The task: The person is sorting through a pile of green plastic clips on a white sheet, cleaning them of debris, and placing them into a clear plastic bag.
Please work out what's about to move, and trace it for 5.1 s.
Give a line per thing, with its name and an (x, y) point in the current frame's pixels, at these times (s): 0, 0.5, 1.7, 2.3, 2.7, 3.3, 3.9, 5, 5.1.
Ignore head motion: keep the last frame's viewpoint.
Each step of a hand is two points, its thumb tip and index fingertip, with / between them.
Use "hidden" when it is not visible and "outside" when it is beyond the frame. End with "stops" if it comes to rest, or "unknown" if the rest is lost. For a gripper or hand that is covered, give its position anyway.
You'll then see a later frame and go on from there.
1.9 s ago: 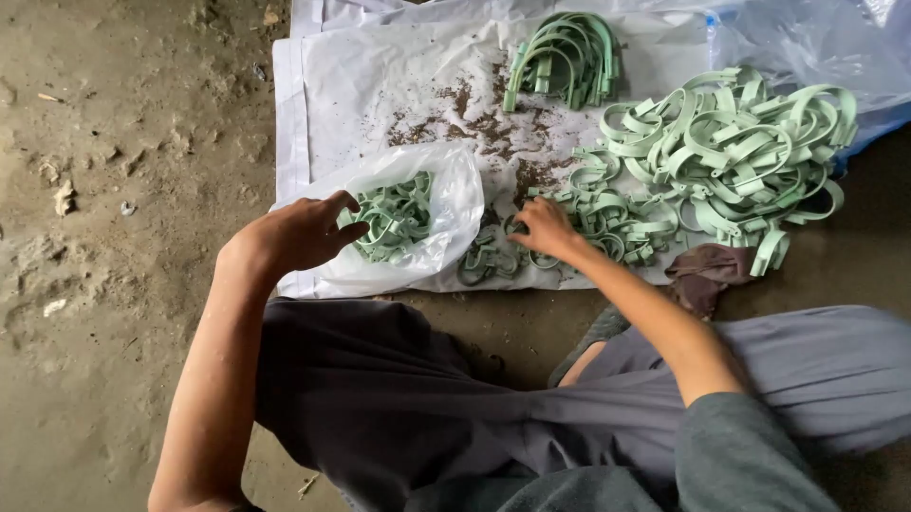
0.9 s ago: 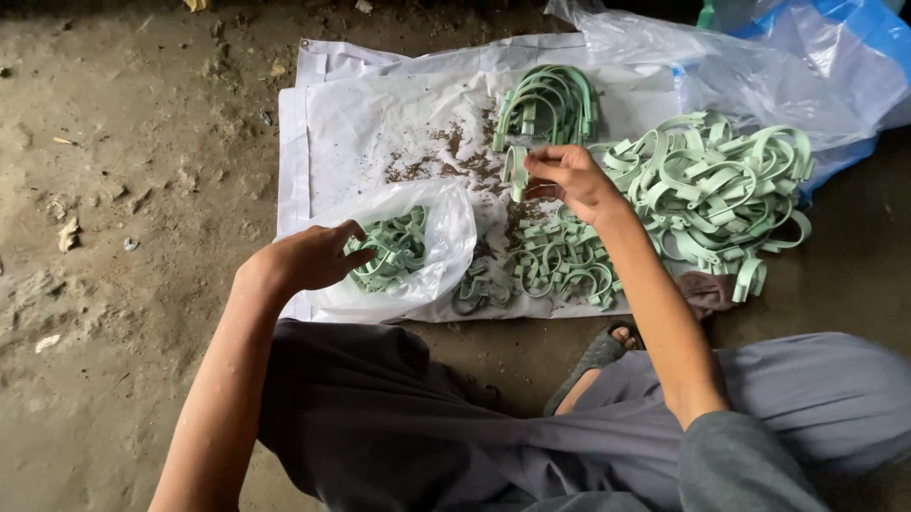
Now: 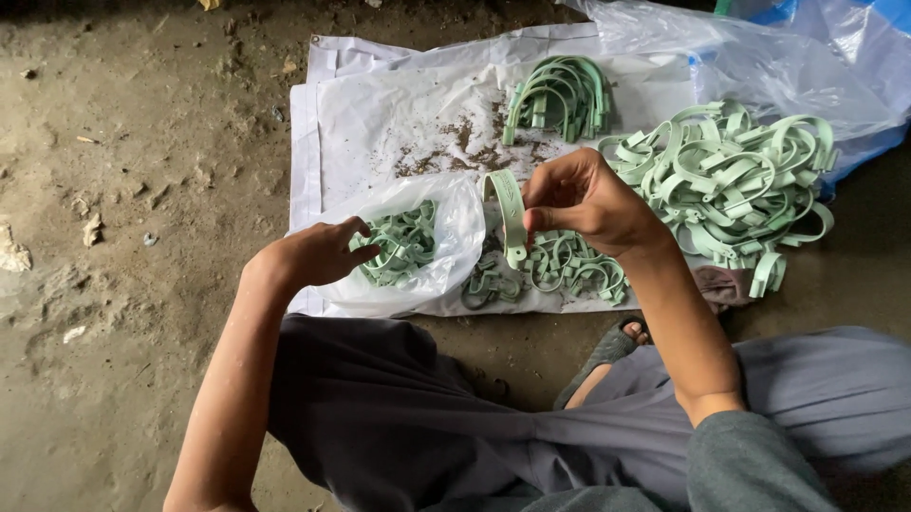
clear plastic bag of green clips: (404, 245) (404, 245) (385, 244) (378, 237) (376, 241) (389, 250) (401, 239) stops
green plastic clip: (508, 210) (405, 205) hidden hidden hidden hidden hidden hidden hidden
left hand: (373, 250)/(363, 239) (358, 244)/(342, 233) (341, 272)/(296, 250) (300, 283)/(299, 252) (290, 290)/(267, 261) (332, 276)/(301, 273) (304, 260)/(307, 252) (298, 250)/(302, 240) (295, 247)/(288, 231)
right hand: (519, 222)/(525, 221) (419, 221)/(417, 216) (432, 227)/(419, 210) (460, 210)/(432, 191) (447, 208)/(438, 179) (393, 284)/(367, 276) (400, 250)/(403, 214) (401, 258)/(394, 250) (393, 253)/(359, 240)

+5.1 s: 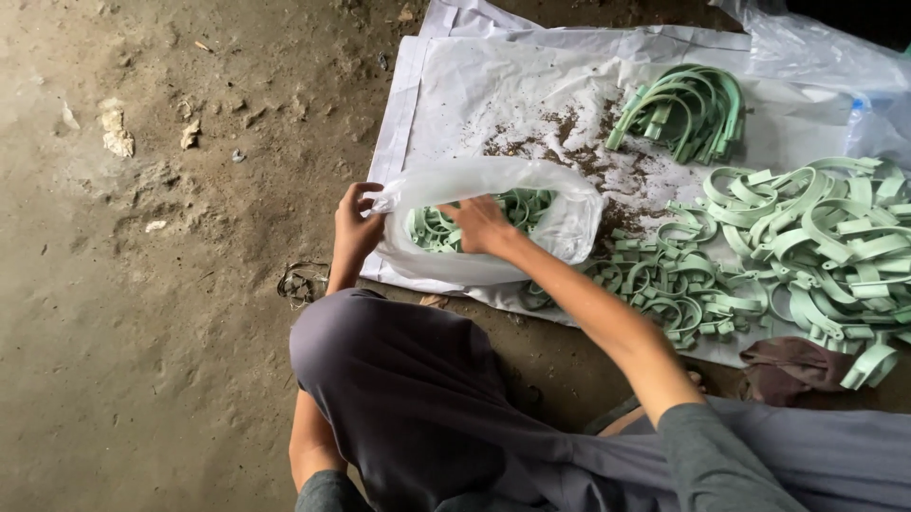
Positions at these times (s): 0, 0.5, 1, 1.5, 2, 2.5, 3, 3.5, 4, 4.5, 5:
clear plastic bag of green clips: (484, 219) (482, 223) (472, 220) (466, 217) (470, 203) stops
left hand: (385, 205)/(381, 187) (463, 239)/(463, 235) (423, 273)/(450, 218) (435, 226)/(433, 165) (414, 218)/(427, 175) (522, 360)/(465, 365) (665, 457)/(648, 444) (643, 425)/(624, 402) (645, 420)/(625, 399) (652, 425)/(630, 400) (648, 427)/(629, 400)
right hand: (469, 233)/(438, 211) (489, 219)/(473, 224) (495, 199)/(486, 183) (520, 170)/(520, 158) (555, 124)/(544, 98) (679, 273)/(676, 261) (585, 315)/(592, 309) (577, 316)/(584, 310) (539, 317)/(550, 315) (572, 285)/(574, 270) (652, 247)/(648, 236)

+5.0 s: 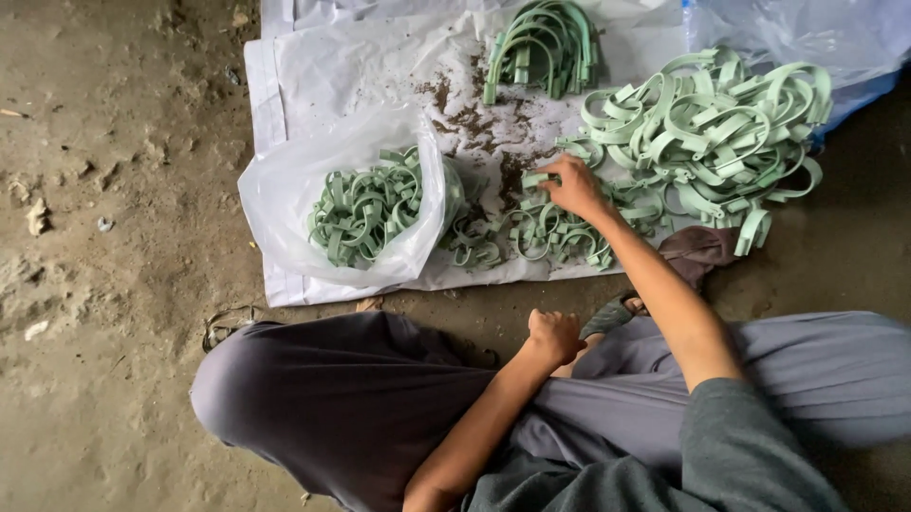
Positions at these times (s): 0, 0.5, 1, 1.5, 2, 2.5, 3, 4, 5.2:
green plastic clip: (537, 181) (563, 126) (559, 237) (478, 351) (476, 353) (521, 232) (566, 289) (567, 209) (372, 191)
left hand: (588, 345)/(567, 327) (585, 339)/(565, 323) (577, 331)/(560, 315) (578, 365)/(572, 346) (591, 348)/(563, 350) (581, 351)/(559, 346) (567, 343)/(555, 335) (573, 343)/(558, 327) (579, 344)/(564, 328)
right hand: (540, 182)/(533, 173) (570, 123)/(572, 127) (550, 218)/(555, 225) (509, 349)/(492, 317) (482, 342)/(478, 332) (534, 216)/(529, 216) (574, 253)/(569, 250) (551, 267)/(572, 245) (400, 235)/(384, 199)

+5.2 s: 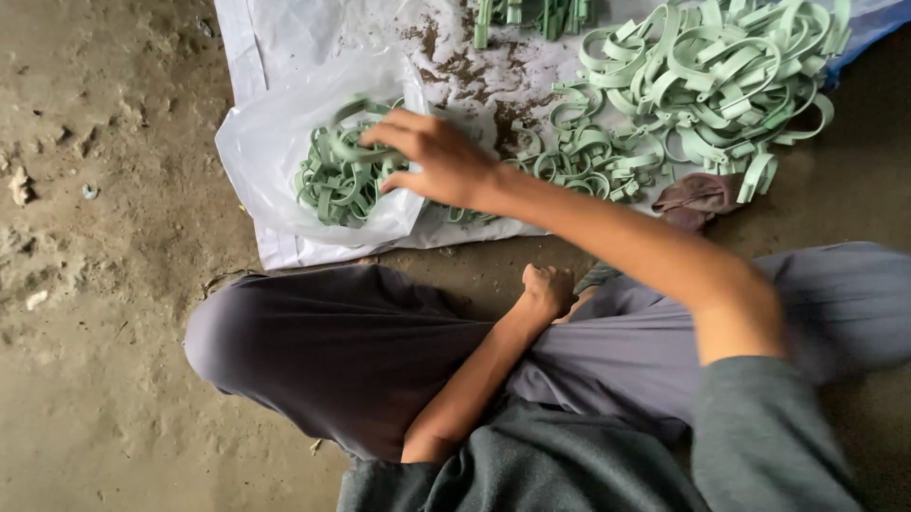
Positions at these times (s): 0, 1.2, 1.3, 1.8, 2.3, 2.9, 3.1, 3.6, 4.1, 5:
green plastic clip: hidden hidden (496, 166) (495, 148) (476, 42) (502, 169) (509, 172) (467, 129) (442, 143) hidden
right hand: (383, 188)/(362, 148) (494, 175)/(491, 172) (504, 164)/(499, 158) (499, 150)/(502, 151) (497, 66)/(474, 33) (486, 188)/(471, 147) (491, 186)/(475, 148) (502, 203)/(499, 158) (479, 217)/(502, 141) (549, 115)/(547, 112)

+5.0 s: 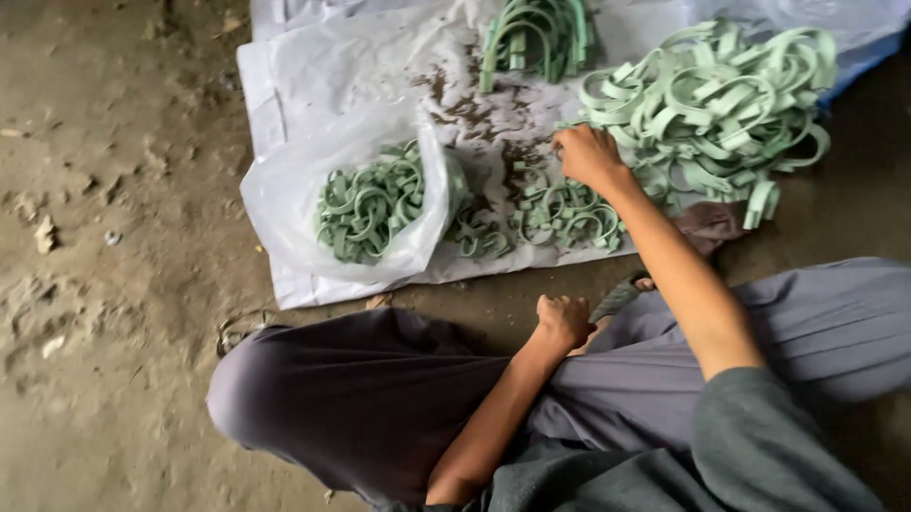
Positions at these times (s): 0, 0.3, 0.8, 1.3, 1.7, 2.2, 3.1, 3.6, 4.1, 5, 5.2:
green plastic clip: hidden hidden (551, 178) (553, 93) (517, 154) (508, 229) (510, 248) (419, 192) (356, 196) hidden hidden
left hand: (598, 328)/(576, 310) (596, 328)/(576, 311) (595, 325)/(575, 307) (591, 312)/(574, 293) (457, 202)/(441, 151) (492, 281)/(483, 248) (466, 237)/(484, 232) (433, 217)/(446, 201) (473, 215)/(480, 214) stops
right hand: (557, 155)/(554, 153) (536, 200)/(541, 191) (547, 176)/(550, 174) (548, 100)/(555, 105) (540, 188)/(521, 173) (533, 228)/(524, 197) (526, 290)/(531, 258) (451, 210)/(434, 186) (370, 211)/(352, 200) (547, 190)/(547, 183) (551, 188)/(550, 174)

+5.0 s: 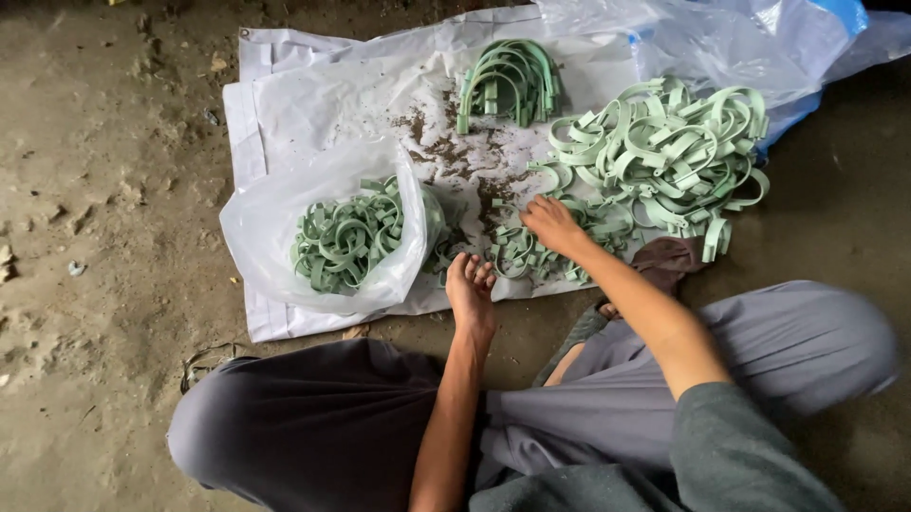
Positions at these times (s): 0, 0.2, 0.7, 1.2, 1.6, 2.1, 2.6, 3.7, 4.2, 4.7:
green plastic clip: (524, 218) (524, 218) (545, 227) (549, 255) (514, 232) (531, 278) (450, 209) hidden hidden hidden
green plastic clip: hidden hidden hidden hidden hidden hidden hidden hidden (517, 200) (531, 173)
left hand: (464, 257)/(466, 254) (462, 254)/(462, 254) (558, 276)/(542, 244) (560, 301)/(553, 285) (516, 280)/(520, 257) (504, 262)/(520, 240) (430, 248)/(429, 234) (579, 363)/(566, 348) (573, 354)/(556, 336) (569, 350)/(558, 325)
right hand: (530, 229)/(529, 223) (533, 227)/(532, 214) (541, 218)/(545, 221) (551, 228)/(537, 207) (552, 228)/(541, 209) (540, 336)/(556, 297) (538, 241)/(540, 195) (572, 205)/(569, 201) (516, 215)/(519, 211) (533, 192)/(532, 175)

